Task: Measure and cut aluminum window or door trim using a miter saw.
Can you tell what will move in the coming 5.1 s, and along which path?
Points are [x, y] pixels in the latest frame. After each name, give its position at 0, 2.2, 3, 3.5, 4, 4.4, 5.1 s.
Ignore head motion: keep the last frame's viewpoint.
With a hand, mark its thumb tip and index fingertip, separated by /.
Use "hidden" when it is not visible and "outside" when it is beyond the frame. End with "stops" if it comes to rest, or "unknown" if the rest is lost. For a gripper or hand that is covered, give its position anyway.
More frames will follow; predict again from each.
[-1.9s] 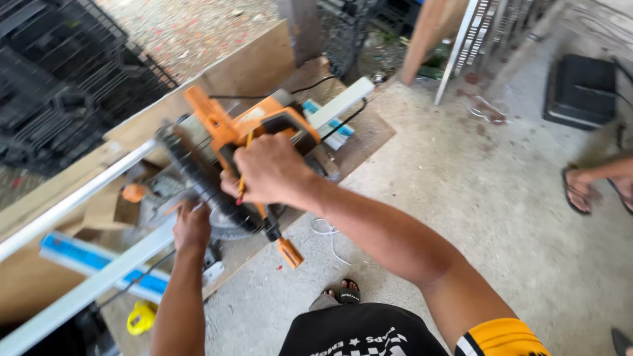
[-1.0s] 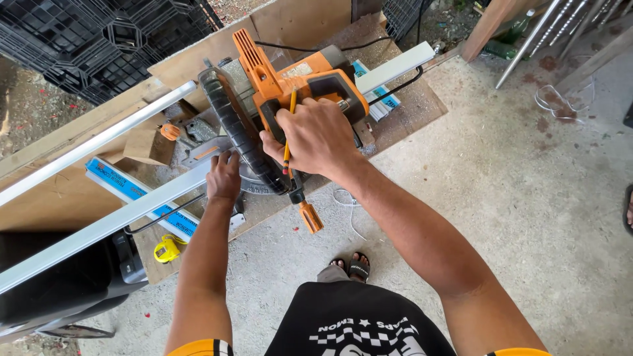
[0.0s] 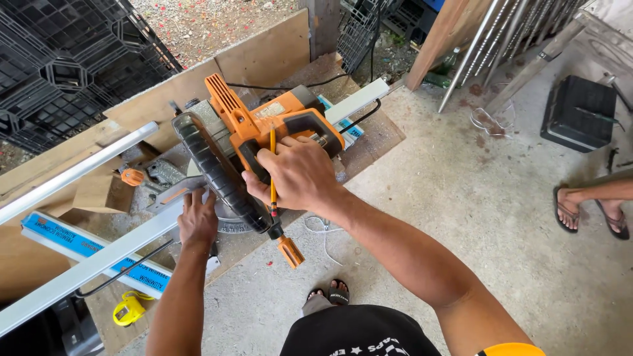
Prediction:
yellow pencil: [273, 171] [274, 164] [272, 160] [276, 161] [265, 152] [267, 156] [269, 159]
orange and black miter saw: [247, 153] [257, 136] [259, 134] [261, 135] [249, 130] [248, 136] [251, 136]
long white aluminum trim: [158, 224] hidden [349, 98] [350, 98] [179, 180] [169, 209] [168, 213]
right hand: [246, 175]/[273, 170] [244, 176]/[277, 170] [245, 182]/[285, 170] [248, 179]/[286, 172] [233, 174]/[275, 164] [236, 170]/[278, 166] [239, 173]/[279, 170]

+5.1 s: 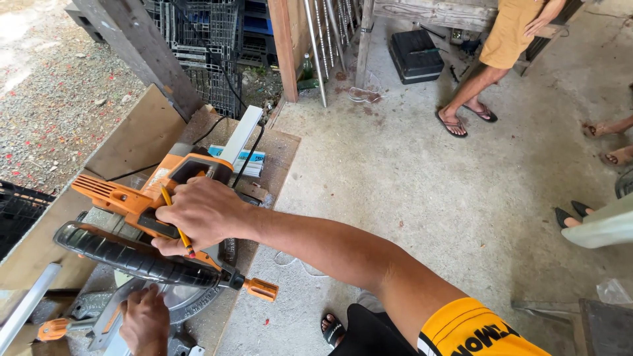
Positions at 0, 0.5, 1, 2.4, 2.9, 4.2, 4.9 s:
orange and black miter saw: [146, 213] [150, 212] [150, 215] [152, 222] [146, 230] [147, 224] [157, 214]
long white aluminum trim: [119, 342] [115, 355] outside outside outside outside outside

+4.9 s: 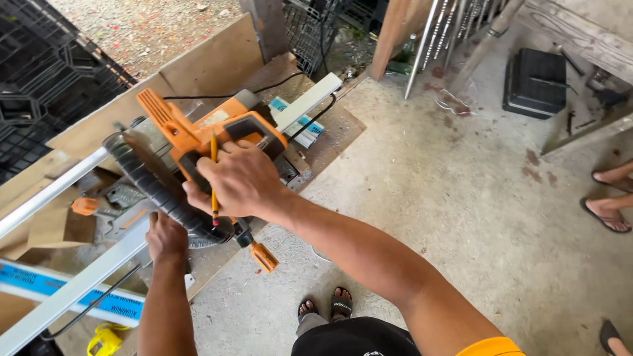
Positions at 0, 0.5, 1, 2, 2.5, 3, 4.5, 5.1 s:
long white aluminum trim: [121, 252] [120, 254] [116, 256] [119, 255] [120, 254] [119, 254] [127, 222] [124, 229]
left hand: [177, 216]/[174, 207] [175, 214]/[171, 209] [173, 211]/[165, 200] [180, 212]/[173, 193] [179, 212]/[166, 193] [177, 212]/[166, 200] [185, 211]/[175, 196] [176, 215]/[169, 205]

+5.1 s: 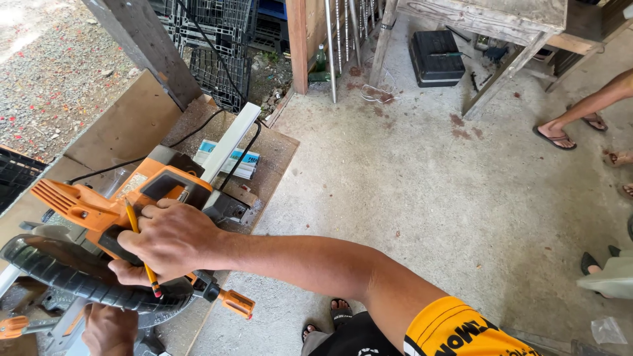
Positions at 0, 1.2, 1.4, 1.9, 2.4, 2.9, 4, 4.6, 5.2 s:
yellow pencil: [143, 249] [146, 249] [145, 251] [147, 256] [144, 252] [133, 261] [138, 257] [140, 258] [140, 252]
orange and black miter saw: [113, 227] [113, 240] [109, 239] [105, 242] [113, 229] [81, 267] [85, 270] [87, 263] [98, 255]
long white aluminum trim: [69, 334] outside outside outside outside outside outside outside outside
left hand: [129, 296]/[118, 288] [127, 306]/[132, 293] [135, 300]/[133, 296] [131, 303]/[132, 300] [140, 292]/[128, 295] [138, 304]/[123, 290] [104, 338]/outside [109, 332]/[63, 355] [112, 331]/[67, 352]
right hand: [113, 273]/[152, 248] [117, 269]/[155, 249] [117, 269]/[154, 250] [112, 269]/[145, 252] [112, 276]/[149, 251] [98, 297]/[133, 261] [102, 284]/[146, 255] [105, 284]/[141, 257] [107, 278]/[143, 252]

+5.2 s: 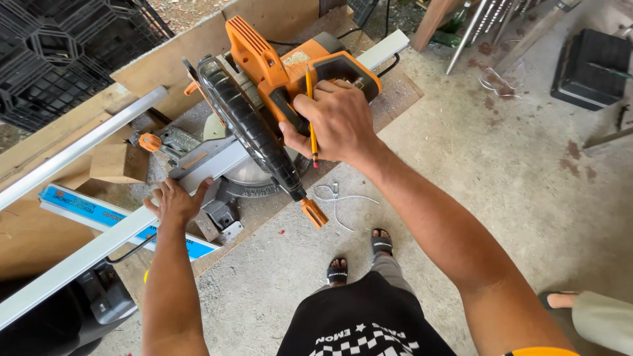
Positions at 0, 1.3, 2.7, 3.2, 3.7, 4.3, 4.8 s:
orange and black miter saw: [280, 102] [286, 97] [289, 94] [286, 96] [290, 88] [286, 93] [291, 90]
long white aluminum trim: [163, 202] [157, 210] [170, 195] [169, 200] [169, 198] [168, 199] [192, 151]
left hand: [212, 182]/[172, 181] [213, 179]/[171, 184] [216, 176]/[204, 170] [220, 174]/[217, 161] [226, 168]/[215, 158] [228, 169]/[216, 160] [224, 168]/[209, 162]

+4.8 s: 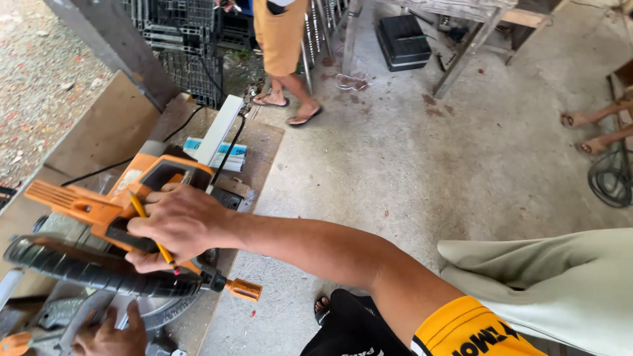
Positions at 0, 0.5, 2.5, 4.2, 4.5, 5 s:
yellow pencil: [154, 233] [152, 229] hidden [150, 216] [145, 222] [155, 222]
orange and black miter saw: [117, 225] [120, 218] [132, 207] [118, 206] [101, 227] [112, 221]
long white aluminum trim: [84, 316] [90, 304] hidden [103, 289] outside outside
right hand: [131, 265]/[159, 236] [132, 264]/[164, 234] [127, 257]/[128, 245] [127, 250]/[155, 225] [126, 256]/[159, 228] [126, 255]/[161, 223]

